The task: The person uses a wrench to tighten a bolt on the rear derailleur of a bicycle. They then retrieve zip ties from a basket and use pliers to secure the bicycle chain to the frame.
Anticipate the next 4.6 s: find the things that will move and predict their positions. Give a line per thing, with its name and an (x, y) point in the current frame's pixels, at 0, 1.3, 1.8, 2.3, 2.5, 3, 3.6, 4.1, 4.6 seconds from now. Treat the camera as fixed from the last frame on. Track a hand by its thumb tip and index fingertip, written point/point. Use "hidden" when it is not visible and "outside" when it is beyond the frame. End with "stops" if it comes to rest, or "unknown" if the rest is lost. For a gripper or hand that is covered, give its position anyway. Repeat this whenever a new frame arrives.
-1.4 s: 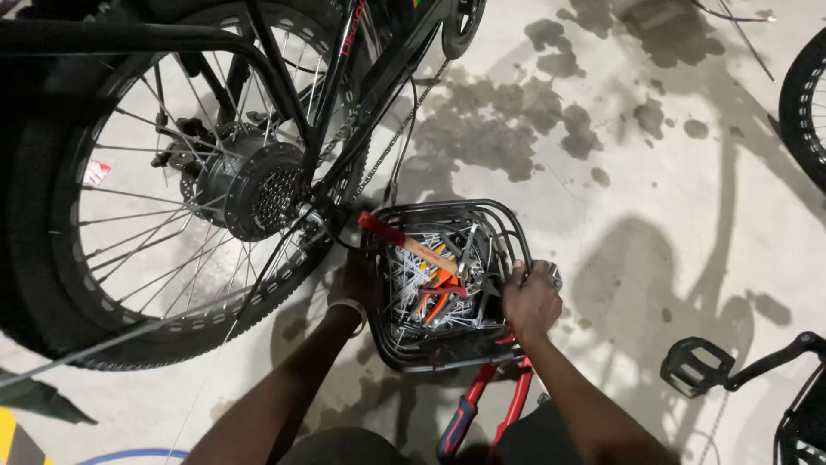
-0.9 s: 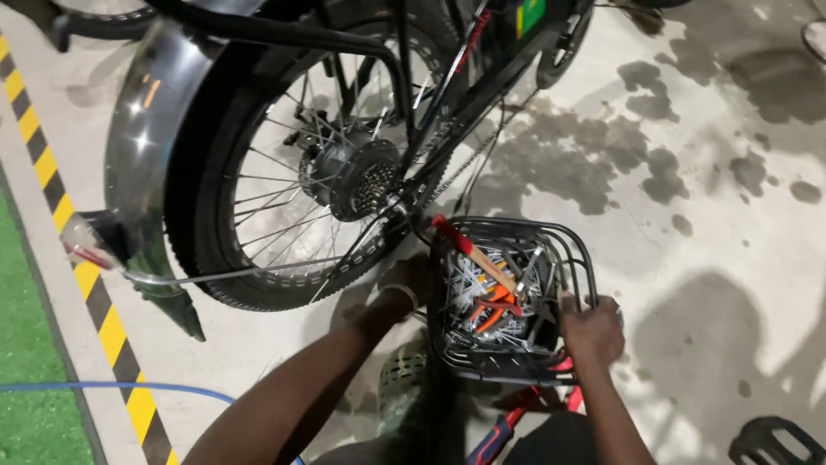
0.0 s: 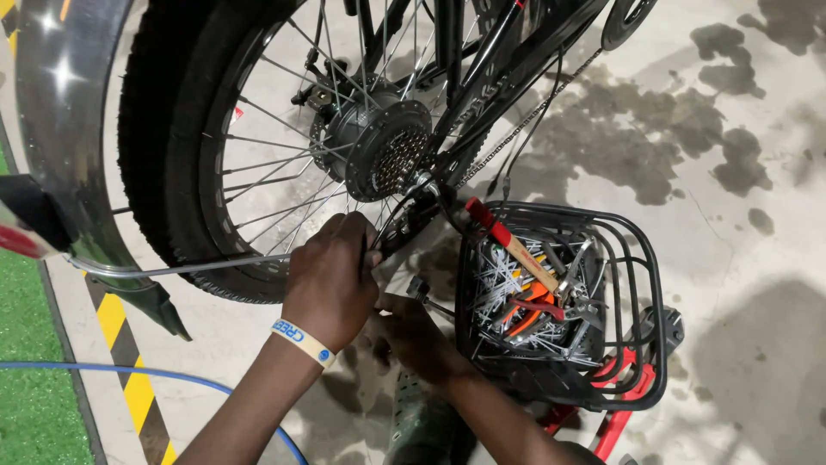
left hand: (378, 260)/(368, 259) (344, 249)/(341, 238) (345, 261)/(349, 222) (361, 246)/(381, 237) (378, 231)/(395, 225) (417, 243)/(421, 243) (380, 224)/(375, 225) (372, 224)/(375, 235) (371, 229)/(376, 248)
right hand: (380, 290)/(359, 285) (374, 252)/(364, 249) (415, 241)/(396, 230) (422, 224)/(426, 215) (444, 213)/(435, 208) (447, 212)/(439, 207) (458, 215)/(462, 187) (453, 226)/(448, 208) (438, 212)/(437, 212)

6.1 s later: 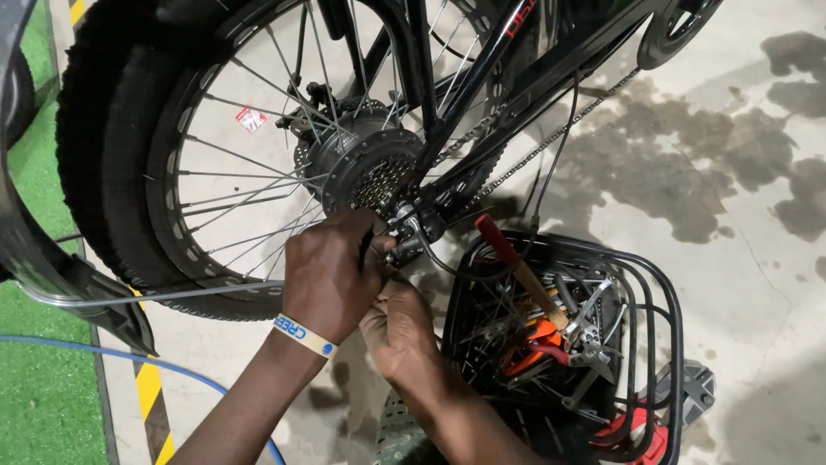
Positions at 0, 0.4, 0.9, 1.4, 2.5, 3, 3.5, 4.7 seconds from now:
black wire basket of tools: (563, 349) (563, 349) (563, 349) (563, 349) (554, 331) (646, 293) (657, 294) (657, 294)
left hand: (388, 241)/(375, 246) (378, 261)/(370, 259) (368, 279)/(365, 258) (375, 280)/(372, 258) (456, 369)/(447, 344) (558, 276)/(535, 256) (555, 302)/(547, 289) (399, 271)/(416, 289)
right hand: (367, 281)/(378, 267) (372, 286)/(383, 279) (358, 281)/(357, 273) (357, 281)/(353, 272) (591, 302)/(579, 287) (657, 315)/(652, 295) (696, 291)/(690, 282) (409, 291)/(395, 312)

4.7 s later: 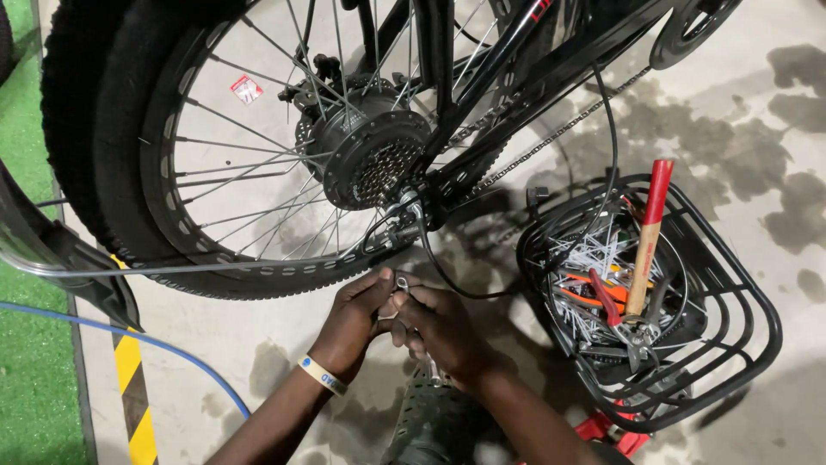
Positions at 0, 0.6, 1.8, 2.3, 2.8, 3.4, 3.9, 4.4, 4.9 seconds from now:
small silver wrench: (418, 331) (424, 301) (416, 318) (416, 290) (431, 284) (443, 285) (445, 286) (450, 293) (463, 283)
left hand: (389, 276)/(406, 295) (395, 308)/(403, 315) (375, 269)/(372, 265) (372, 264)/(371, 257) (380, 257)/(375, 247) (392, 266)/(382, 243) (393, 263)/(380, 245) (392, 256)/(375, 251) (394, 260)/(384, 250)
right hand: (399, 298)/(384, 318) (449, 283)/(435, 278) (412, 257)/(395, 269) (431, 248)/(423, 258) (416, 243)/(433, 250) (419, 251)/(433, 248) (435, 239)/(450, 248) (443, 252)/(444, 252) (444, 254)/(446, 256)

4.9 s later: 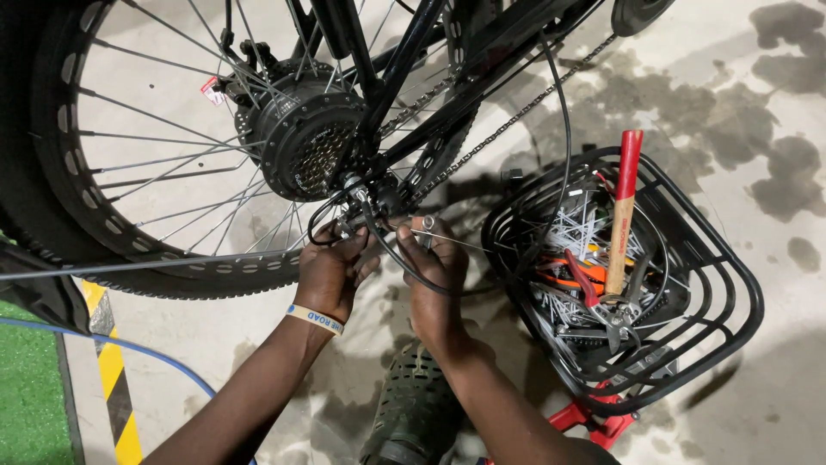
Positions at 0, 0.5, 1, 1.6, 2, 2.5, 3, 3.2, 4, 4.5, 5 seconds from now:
small silver wrench: (422, 252) (382, 280) (412, 278) (389, 283) (383, 292) (362, 284) (420, 251) (443, 258) (416, 262) (350, 285) (420, 254)
left hand: (361, 237)/(351, 227) (369, 247)/(378, 241) (352, 249)/(373, 260) (347, 260)/(368, 260) (337, 253)/(356, 242) (340, 243)/(356, 238) (335, 261)/(343, 246) stops
right hand: (400, 223)/(404, 225) (363, 291)/(372, 286) (397, 230)/(397, 239) (365, 237)/(368, 243) (385, 240)/(381, 249) (375, 237)/(381, 235) (401, 230)/(402, 234) (424, 216)/(427, 232) (402, 232)/(396, 236) (372, 243)/(377, 244) (402, 227)/(394, 232)

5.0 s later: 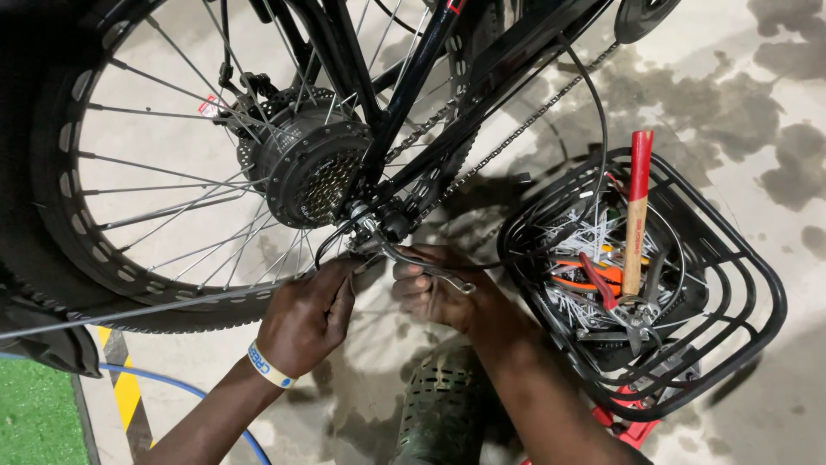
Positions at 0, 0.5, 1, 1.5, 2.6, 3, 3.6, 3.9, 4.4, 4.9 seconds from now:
small silver wrench: (432, 271) (383, 311) (384, 312) (361, 308) (358, 283) (416, 282) (354, 277) (360, 282) (371, 308) (402, 323)
left hand: (344, 281)/(360, 268) (344, 283)/(360, 273) (341, 282)/(359, 274) (341, 284)/(356, 268) (336, 284)/(355, 273) (335, 284)/(351, 267) (336, 291)/(344, 263) (341, 294)/(345, 264) (340, 296)/(346, 267) (344, 289)/(352, 262)
right hand: (413, 245)/(405, 250) (382, 273)/(380, 266) (381, 270)/(373, 274) (379, 271)/(385, 259) (370, 269)/(378, 266) (392, 249)/(394, 258) (369, 270)/(375, 274) (370, 264)/(378, 272) (396, 259)/(388, 260) (401, 266)/(395, 269)

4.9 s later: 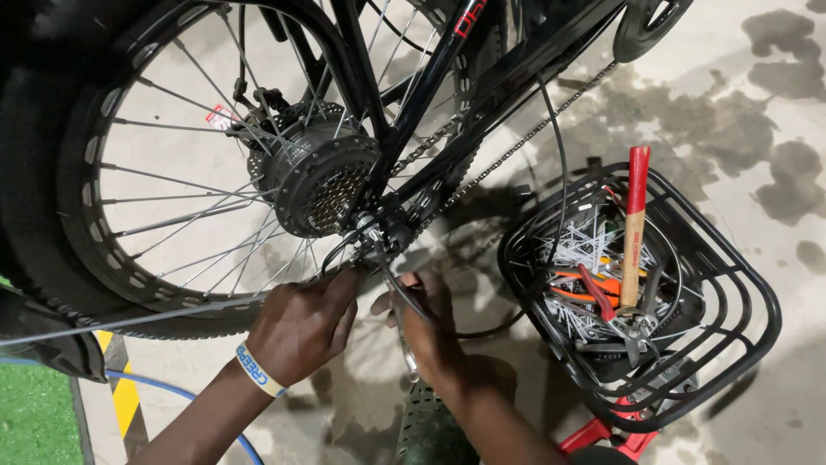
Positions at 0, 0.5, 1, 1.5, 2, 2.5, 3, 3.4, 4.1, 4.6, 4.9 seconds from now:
small silver wrench: (403, 336) (364, 291) (378, 319) (402, 310) (400, 315) (372, 309) (411, 302) (412, 312) (411, 348) stops
left hand: (345, 301)/(354, 275) (340, 299)/(357, 269) (342, 304)/(355, 270) (342, 300)/(350, 270) (338, 297)/(342, 281) (329, 306)/(336, 276) (321, 307)/(330, 279) (327, 309)/(338, 283) (380, 301)/(383, 291) (381, 300)/(388, 292) (383, 297)/(387, 297)
right hand: (402, 279)/(396, 282) (379, 277)/(385, 269) (402, 260)/(392, 270) (408, 257)/(398, 261) (407, 265)/(398, 267) (398, 261)/(387, 261) (401, 251)/(398, 261) (399, 262)/(398, 273) (400, 283)/(399, 283) (417, 266)/(411, 266) (412, 278)/(401, 275)

